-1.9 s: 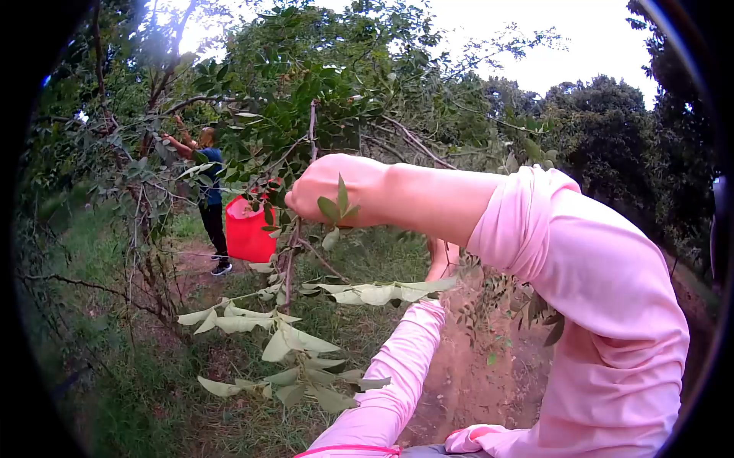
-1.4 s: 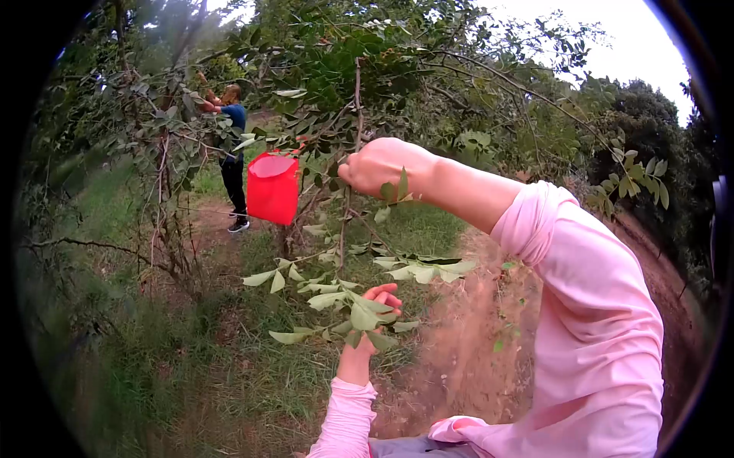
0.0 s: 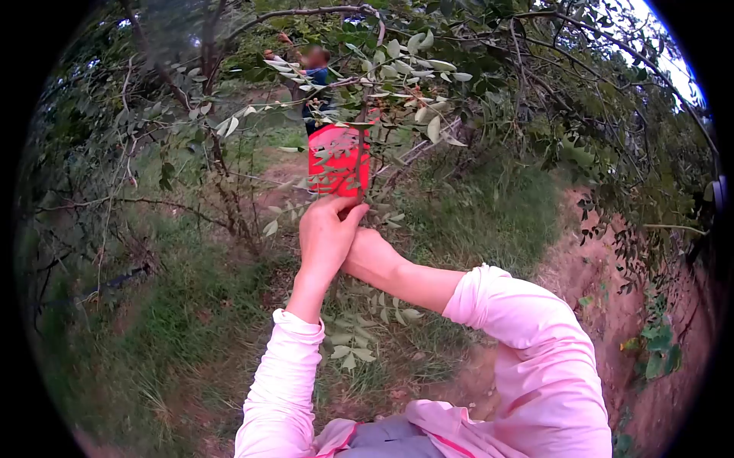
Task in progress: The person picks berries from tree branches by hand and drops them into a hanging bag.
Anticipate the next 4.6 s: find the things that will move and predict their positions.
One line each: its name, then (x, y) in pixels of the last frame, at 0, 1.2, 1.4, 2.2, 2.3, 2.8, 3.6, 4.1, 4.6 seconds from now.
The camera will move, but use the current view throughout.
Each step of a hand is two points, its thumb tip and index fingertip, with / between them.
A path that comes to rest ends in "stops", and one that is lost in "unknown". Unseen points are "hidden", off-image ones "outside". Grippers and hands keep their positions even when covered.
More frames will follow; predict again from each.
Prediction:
leafy tree branch: (358, 183) (297, 147) (299, 140) (305, 124) (298, 138) (284, 161) (334, 131) (341, 139) (352, 143)
handful of small berries: hidden hidden hidden (329, 129) (329, 129) (329, 129) (329, 129) (329, 129) (362, 159)
left hand: (363, 208)/(352, 202) (292, 167)/(289, 164) (294, 162)/(292, 160) (297, 166)/(294, 160) (282, 176)/(280, 174) (284, 199)/(285, 199) (327, 175)/(326, 171) (337, 186)/(338, 179) (354, 194)/(352, 190)
right hand: (348, 253)/(342, 247) (354, 254)/(348, 259) (371, 262)/(362, 264) (384, 137)/(378, 137) (379, 114)/(375, 113) (358, 115)/(353, 115) (396, 219)/(390, 219) (377, 149)/(383, 135) (360, 156)/(373, 149)

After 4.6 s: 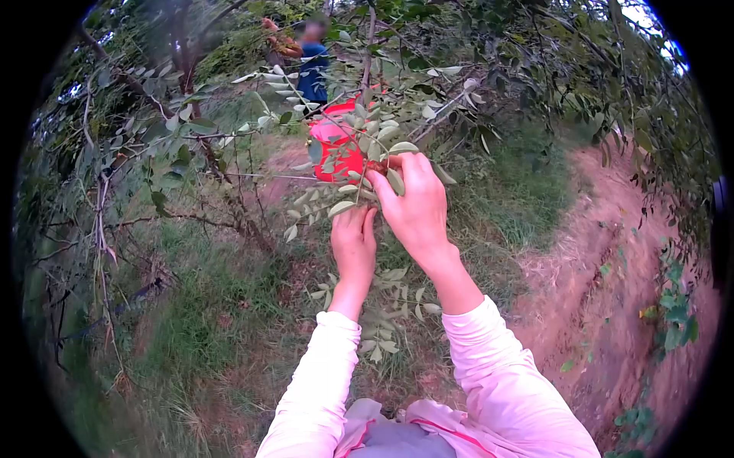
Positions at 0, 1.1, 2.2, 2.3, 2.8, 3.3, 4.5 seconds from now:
leafy tree branch: (361, 149) (356, 164) (338, 165) (336, 163) (341, 158) (345, 166) (333, 174)
handful of small berries: (376, 167) (400, 238) hidden hidden hidden hidden (438, 309)
left hand: (371, 213)/(368, 208) (350, 219)/(348, 216) (343, 204)/(356, 209) (340, 204)/(354, 208) (343, 207)/(358, 213) (349, 215)/(360, 217) (334, 240)/(350, 242)
right hand: (377, 176)/(393, 164) (397, 215)/(395, 237) (373, 256)/(369, 277) (369, 259)/(364, 278) (356, 265)/(351, 284) (355, 280)/(353, 302) (439, 281)/(422, 289)

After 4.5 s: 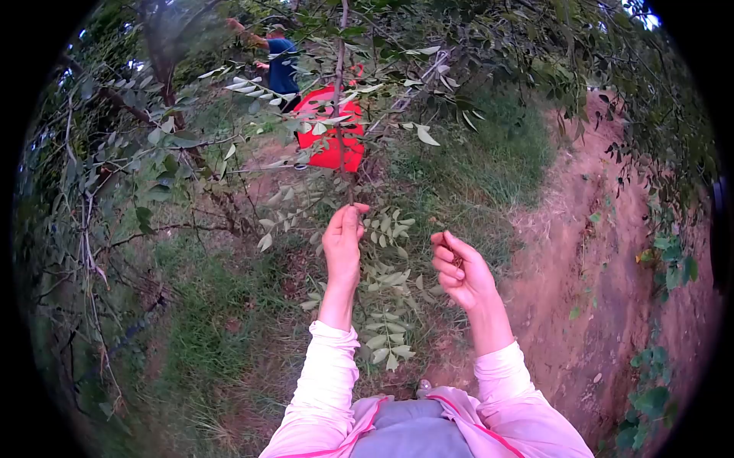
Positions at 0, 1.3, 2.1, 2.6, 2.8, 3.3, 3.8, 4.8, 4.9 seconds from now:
leafy tree branch: (341, 147) (338, 146) (335, 146) (333, 139) (331, 139) (335, 140) (334, 140) stops
handful of small berries: (455, 259) hidden (374, 130) (439, 201) (450, 169) hidden hidden (483, 173) (477, 191)
right hand: (454, 230)/(440, 239) (356, 92)/(355, 103) (377, 114)/(375, 129) (445, 168)/(424, 175) (445, 128)/(426, 135) (386, 84)/(387, 79) (377, 80)/(381, 95) (478, 146)/(471, 155) (474, 164)/(468, 172)

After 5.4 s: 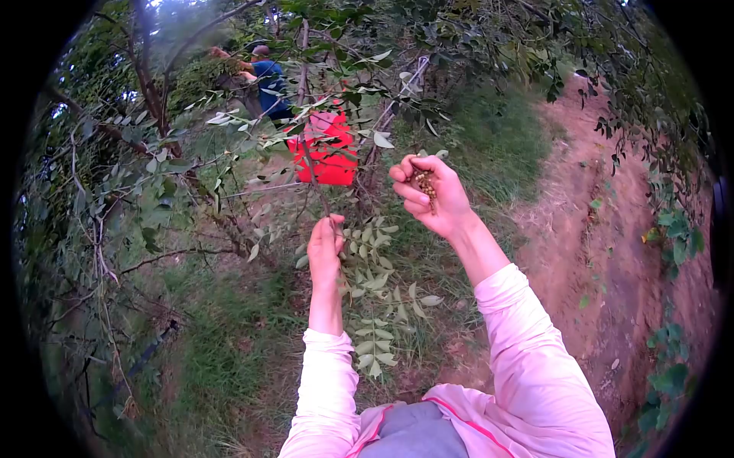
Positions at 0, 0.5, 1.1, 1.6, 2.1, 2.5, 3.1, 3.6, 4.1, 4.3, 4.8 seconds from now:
leafy tree branch: (309, 158) (314, 163) (318, 165) (331, 156) (330, 150) (329, 159) (328, 137) (339, 161) (337, 158) (337, 150) (340, 149)
handful of small berries: (423, 184) (372, 148) (387, 210) (283, 187) (326, 209) (336, 201) (288, 181) (313, 249) (346, 268) (347, 240) hidden
left hand: (325, 220)/(342, 218) (328, 221)/(345, 220) (332, 220)/(348, 219) (350, 223)/(355, 217) (345, 218)/(351, 210) (343, 223)/(352, 216) (343, 221)/(353, 213) (357, 226)/(359, 217) (357, 244)/(357, 230) (357, 224)/(359, 216) (353, 222)/(365, 221)
right hand: (419, 159)/(411, 172) (355, 124)/(351, 140) (368, 185)/(359, 194) (266, 152)/(265, 170) (316, 172)/(312, 190) (328, 176)/(316, 185) (276, 157)/(260, 158) (302, 214)/(291, 228) (344, 230)/(341, 252) (339, 200)/(336, 227) (369, 97)/(358, 114)

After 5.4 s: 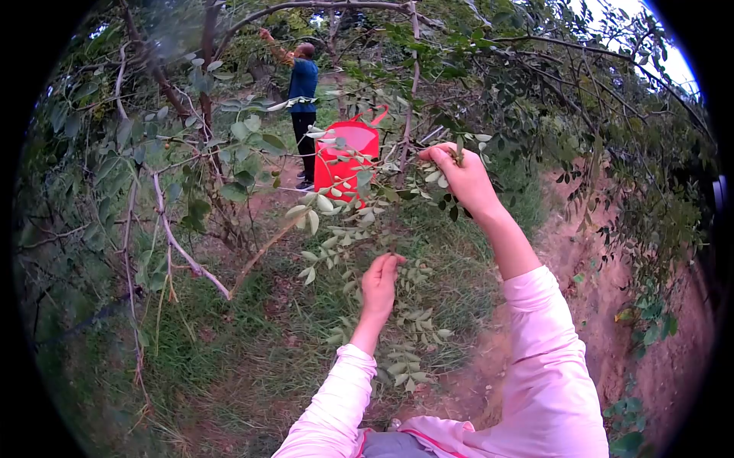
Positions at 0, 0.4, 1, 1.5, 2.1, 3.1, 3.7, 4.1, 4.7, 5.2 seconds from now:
leafy tree branch: (399, 183) (398, 184) (396, 189) (398, 188) (385, 185) (361, 175) (352, 182) (343, 172) (345, 177) (351, 178)
handful of small berries: hidden hidden hidden hidden (439, 199) hidden (454, 213) hidden hidden hidden
left hand: (392, 259)/(400, 258) (392, 259)/(399, 258) (392, 258)/(400, 259) (391, 258)/(399, 258) (377, 253)/(386, 255) (359, 253)/(368, 257) stops
right hand: (435, 152)/(428, 156) (438, 164)/(426, 164) (417, 158)/(425, 169) (422, 168)/(434, 163) (442, 185)/(439, 196) (448, 161)/(438, 160) (461, 183)/(455, 193) (424, 163)/(416, 160) (397, 132)/(387, 119) (400, 156)/(389, 150)

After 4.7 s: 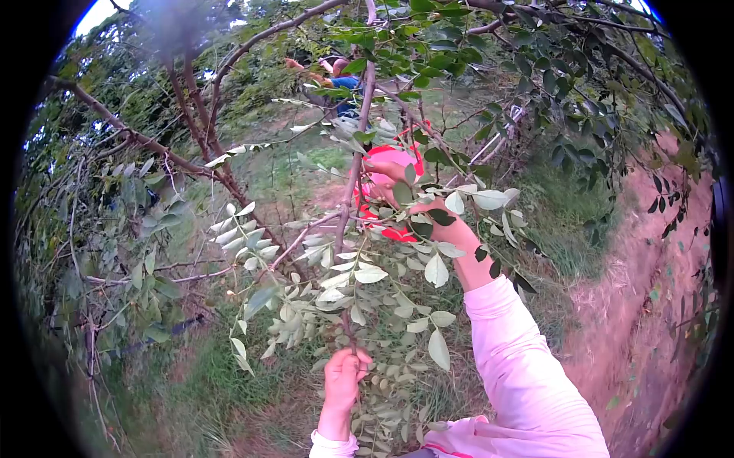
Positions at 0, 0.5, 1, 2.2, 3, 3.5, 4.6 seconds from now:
leafy tree branch: (338, 252) (349, 251) (342, 241) (313, 245) (294, 247) (297, 253) (331, 239)
left hand: (351, 356)/(366, 358) (355, 353)/(368, 356) (354, 343)/(368, 345) (326, 370)/(333, 383) (332, 358)/(335, 372) (322, 355)/(332, 365) (339, 353)/(354, 357)
right hand: (392, 187)/(376, 168) (415, 210)/(399, 203) (481, 263)/(473, 270) (386, 120)/(372, 123) (378, 109)/(365, 118) (414, 124)/(402, 135) (396, 114)/(364, 117)

